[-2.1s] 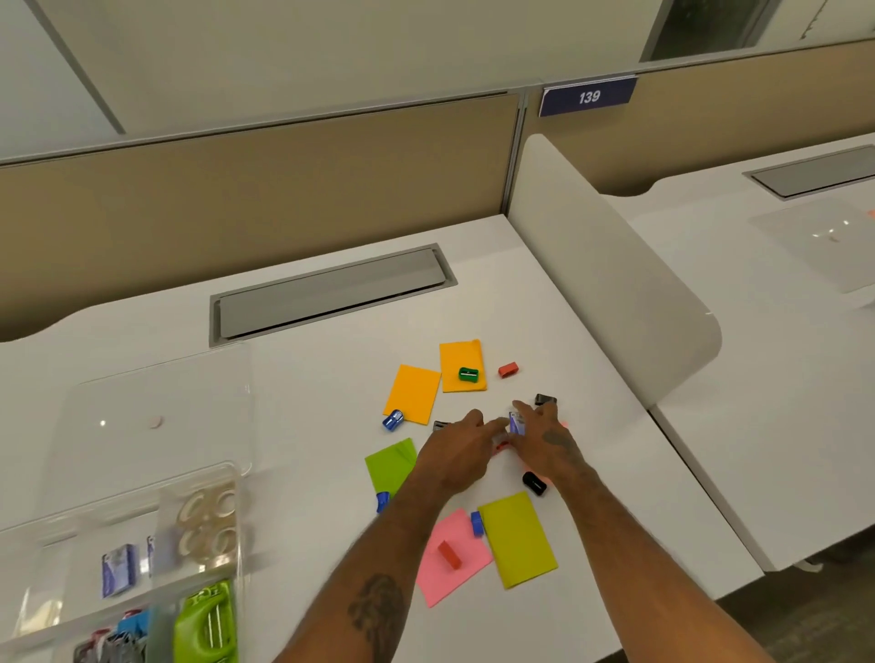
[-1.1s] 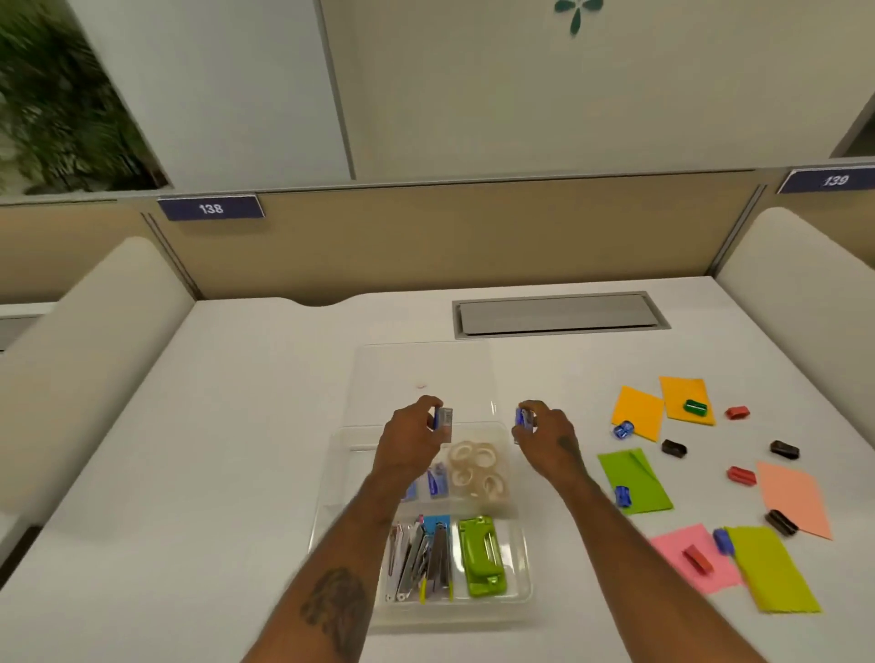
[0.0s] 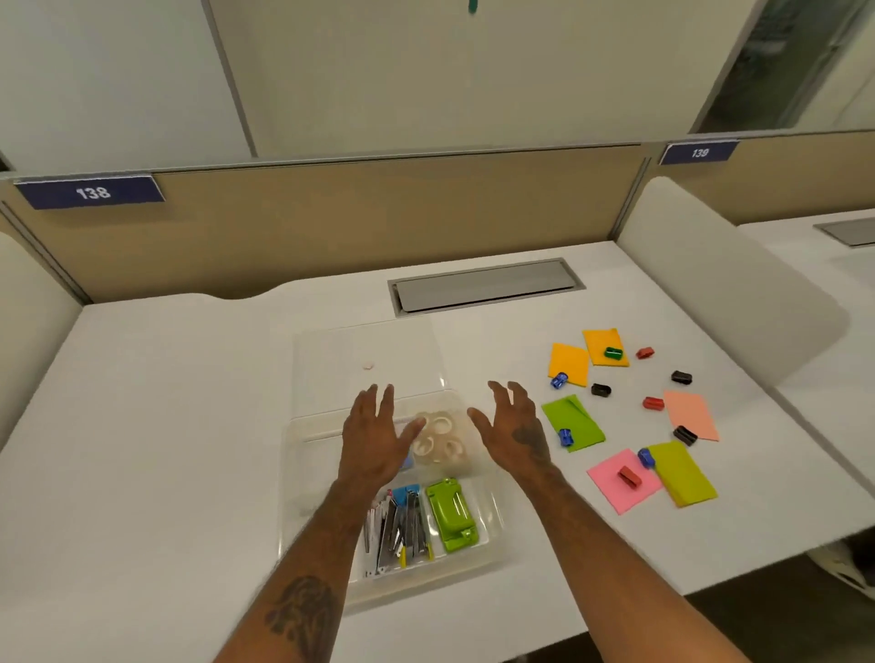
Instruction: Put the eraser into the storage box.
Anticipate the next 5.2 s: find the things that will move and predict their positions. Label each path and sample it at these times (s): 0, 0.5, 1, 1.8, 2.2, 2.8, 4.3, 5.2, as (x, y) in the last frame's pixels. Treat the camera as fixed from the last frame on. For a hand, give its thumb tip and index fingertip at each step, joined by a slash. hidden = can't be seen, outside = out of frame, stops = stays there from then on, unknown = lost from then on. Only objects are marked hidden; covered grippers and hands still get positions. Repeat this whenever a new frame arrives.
blue sharpener: (565, 437) (565, 437) (566, 434) (487, 426) (344, 478) (307, 560) hidden (333, 560)
red sharpener: (629, 477) (627, 477) (626, 478) (549, 418) (404, 465) (345, 542) stops
blue sharpener: (559, 380) (559, 380) (559, 380) (559, 380) (559, 380) (559, 380) hidden (497, 398)
blue sharpener: (645, 458) (645, 458) (645, 458) (645, 458) (645, 458) (645, 458) (653, 441) (552, 420)
left hand: (416, 416)/(385, 383) (549, 435)/(533, 392) (571, 462)/(579, 434) (486, 428)/(489, 411) (345, 490)/(348, 470) (319, 577)/(315, 535) (564, 395)/(565, 370) (499, 408)/(498, 390)
right hand: (473, 408)/(494, 382) (611, 463)/(625, 441) (635, 478)/(625, 464) (543, 432)/(547, 411) (390, 488)/(397, 463) (327, 575)/(336, 520) (653, 443)/(647, 433) (543, 429)/(551, 412)

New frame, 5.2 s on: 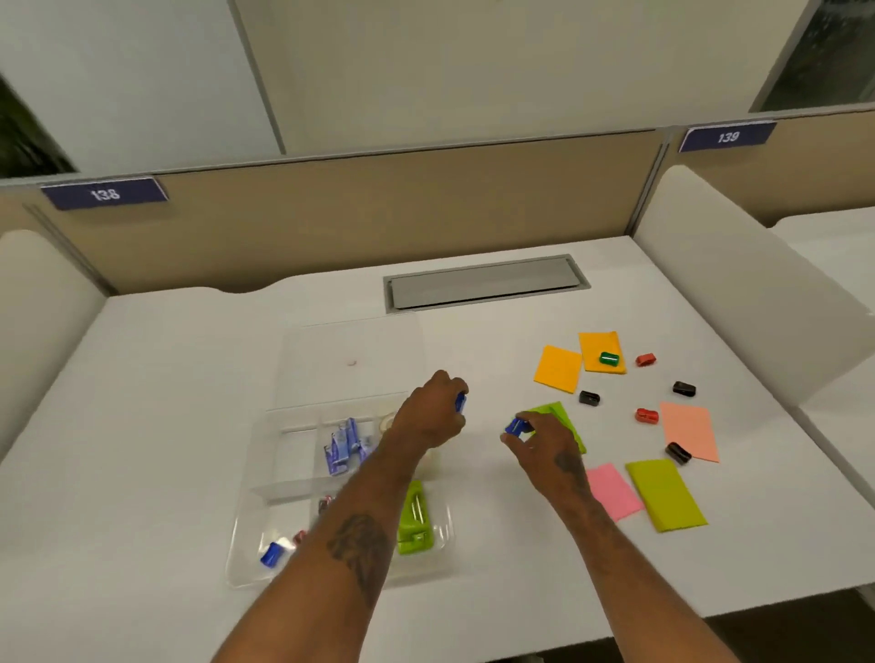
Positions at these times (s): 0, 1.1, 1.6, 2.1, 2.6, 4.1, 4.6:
black sharpener: (589, 398) (589, 398) (589, 398) (589, 398) (588, 397) (279, 482) (255, 530)
black sharpener: (678, 452) (678, 452) (678, 452) (673, 451) (668, 450) (354, 474) (283, 533)
left hand: (460, 413)/(462, 394) (259, 549)/(252, 489) (397, 490)/(379, 417) (559, 438)/(546, 376) (600, 423)/(604, 386) (274, 495)/(270, 488) (248, 546)/(249, 528)
right hand: (504, 437)/(517, 420) (294, 523)/(315, 477) (461, 477)/(495, 438) (634, 441)/(658, 421) (671, 461)/(670, 436) (342, 489)/(348, 457) (271, 550)/(274, 511)

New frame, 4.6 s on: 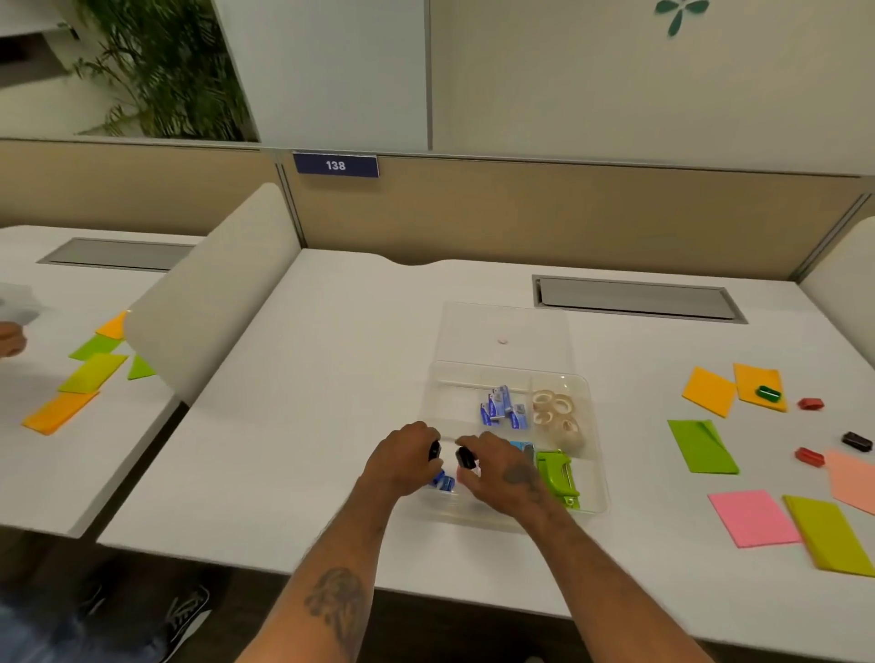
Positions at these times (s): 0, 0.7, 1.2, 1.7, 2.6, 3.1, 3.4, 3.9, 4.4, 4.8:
green sharpener: (768, 394) (768, 394) (768, 394) (768, 394) (675, 394) (612, 394) (515, 412) (441, 456) (461, 480) (461, 480)
red sharpener: (809, 457) (809, 457) (809, 457) (820, 457) (801, 435) (664, 410) (568, 424) (472, 431) (466, 445) (461, 456)
left hand: (437, 459)/(434, 446) (569, 426)/(561, 372) (728, 418)/(718, 370) (773, 410)/(769, 378) (729, 391)/(747, 386) (607, 407)/(612, 384) (514, 429)/(512, 406) (442, 473)/(437, 447) (475, 454)/(461, 393) (602, 420)/(590, 371)
right hand: (459, 465)/(460, 437) (619, 438)/(649, 408) (783, 456)/(813, 432) (819, 465)/(800, 437) (804, 449)/(801, 432) (672, 416)/(664, 402) (568, 424)/(561, 407) (469, 435)/(464, 413) (509, 429)/(522, 392) (653, 435)/(681, 411)

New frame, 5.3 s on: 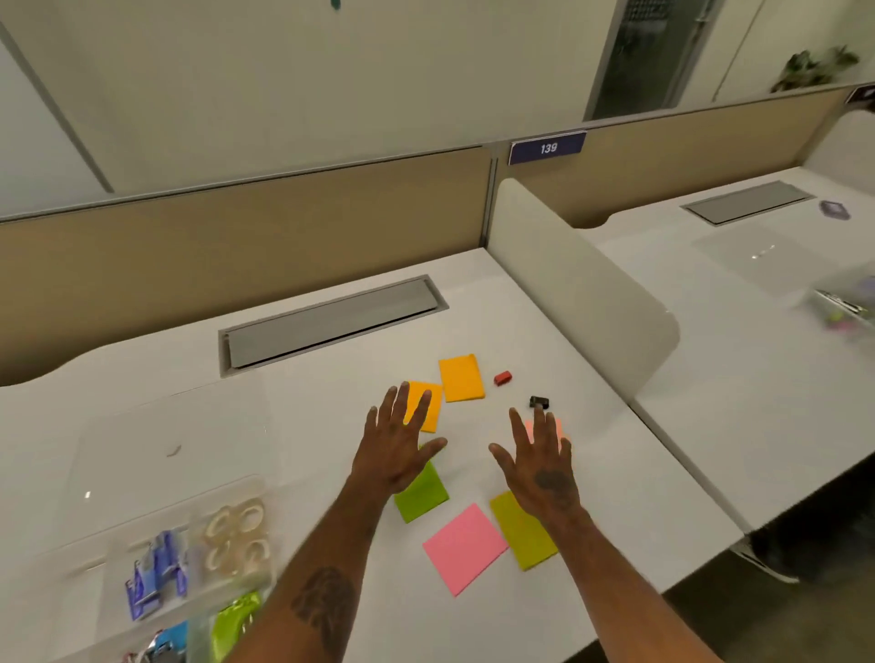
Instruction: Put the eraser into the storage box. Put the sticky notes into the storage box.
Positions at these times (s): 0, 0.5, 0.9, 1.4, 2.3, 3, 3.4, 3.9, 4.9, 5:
red sharpener: (502, 377) (502, 377) (508, 377) (506, 387) hidden (256, 511) outside hidden hidden hidden
black sharpener: (539, 402) (539, 402) (547, 407) (547, 402) (567, 432) (322, 511) (121, 638) hidden hidden hidden
left hand: (441, 436)/(424, 387) (498, 399)/(494, 363) (495, 396)/(511, 372) (483, 399)/(487, 386) (499, 413)/(504, 408) (274, 527)/(270, 494) outside/(56, 662) outside (432, 580)/(402, 488) (454, 574)/(426, 491)
right hand: (498, 441)/(517, 428) (535, 412)/(535, 409) (549, 432)/(537, 410) (532, 412)/(528, 398) (560, 436)/(566, 415) (294, 536)/(318, 504) outside/(108, 618) outside/(24, 646) (478, 521)/(498, 486) (504, 526)/(516, 491)

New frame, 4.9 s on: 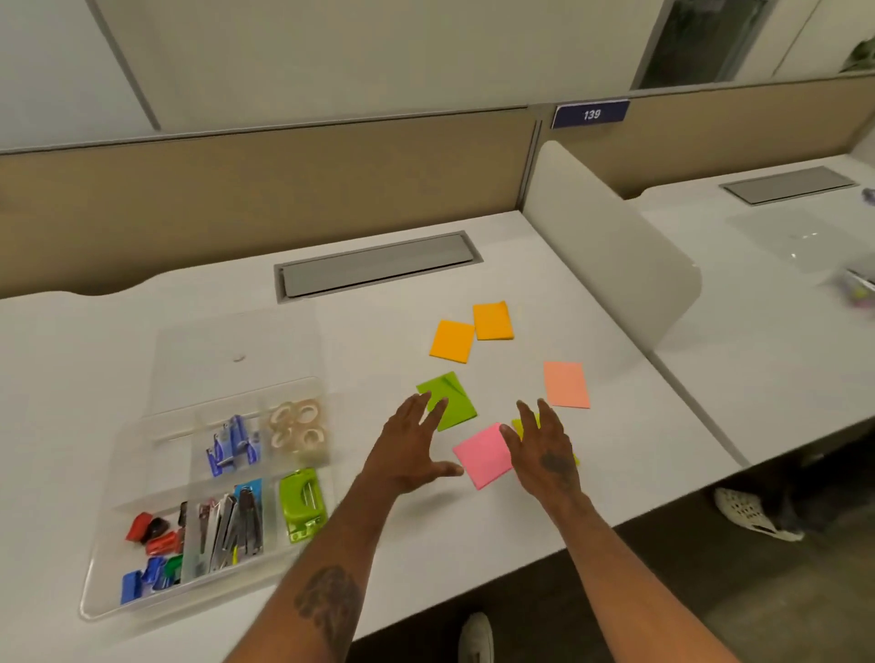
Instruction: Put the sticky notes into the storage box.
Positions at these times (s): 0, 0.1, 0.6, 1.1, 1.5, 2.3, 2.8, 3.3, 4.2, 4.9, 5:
pink sticky note pad: (484, 455) (484, 455) (499, 450) (487, 468) (442, 449) (167, 492) (113, 493) (66, 479) (150, 440) (175, 464) (178, 467)
yellow sticky note pad: (520, 429) (520, 429) (535, 439) (539, 452) (503, 423) (279, 435) (204, 428) (164, 447) stops
left hand: (463, 466)/(441, 393) (482, 465)/(460, 401) (501, 476)/(484, 422) (498, 489)/(470, 443) (431, 439)/(424, 448) (111, 485)/(135, 496) (46, 491)/(78, 498) outside/(19, 490) (98, 430)/(119, 432) (145, 498)/(110, 442) (146, 500)/(110, 442)
right hand: (505, 424)/(524, 403) (527, 435)/(538, 410) (540, 452)/(556, 422) (540, 452)/(563, 415) (520, 409)/(525, 395) (280, 419)/(292, 401) (207, 405)/(211, 391) (167, 425)/(159, 418) (142, 425)/(158, 392) (178, 426)/(160, 430) (179, 429)/(166, 431)

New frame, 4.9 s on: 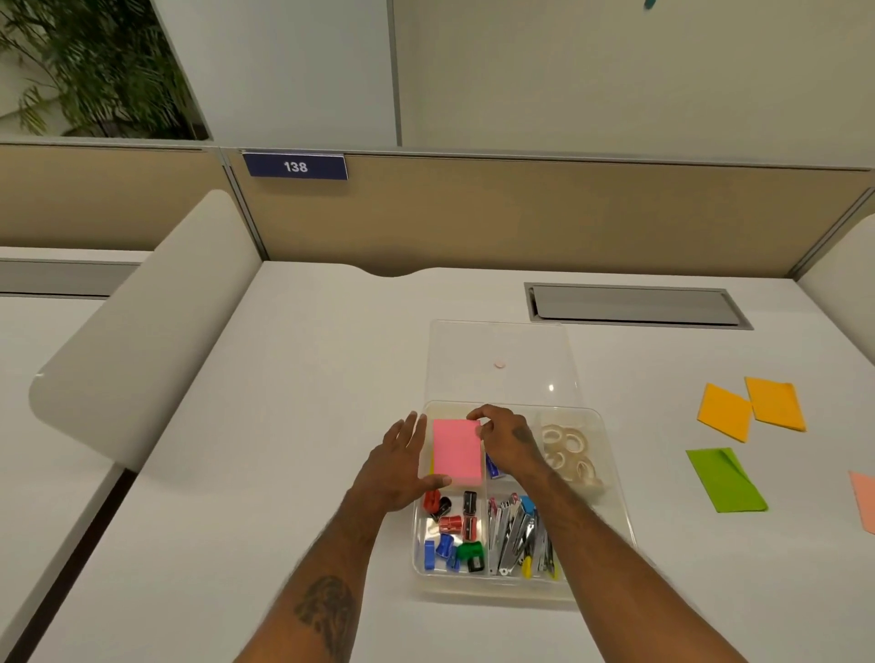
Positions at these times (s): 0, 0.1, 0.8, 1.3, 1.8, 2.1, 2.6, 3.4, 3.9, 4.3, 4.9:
green sticky note pad: (726, 480) (726, 480) (726, 480) (726, 480) (733, 480) (733, 483) (735, 477) (508, 411) (385, 438) (382, 437) (464, 432)
peach sticky note pad: (864, 502) (864, 502) (864, 502) (864, 502) (874, 502) (874, 504) (818, 525) (608, 419) (467, 427) (455, 451) (447, 471)
left hand: (450, 478)/(418, 415) (450, 479)/(419, 415) (548, 438)/(522, 376) (740, 483)/(707, 414) (737, 511)/(714, 448) (738, 518)/(718, 447) (728, 484)/(721, 437) (491, 391)/(486, 386) (361, 414)/(366, 405) (357, 414)/(360, 405) (452, 428)/(427, 397)
right hand: (482, 421)/(467, 419) (481, 424)/(466, 420) (615, 430)/(631, 407) (834, 494)/(868, 484) (867, 513)/outside (874, 525)/outside (868, 526)/outside (625, 435)/(631, 401) (489, 430)/(496, 403) (476, 444)/(479, 428) (481, 420)/(481, 400)

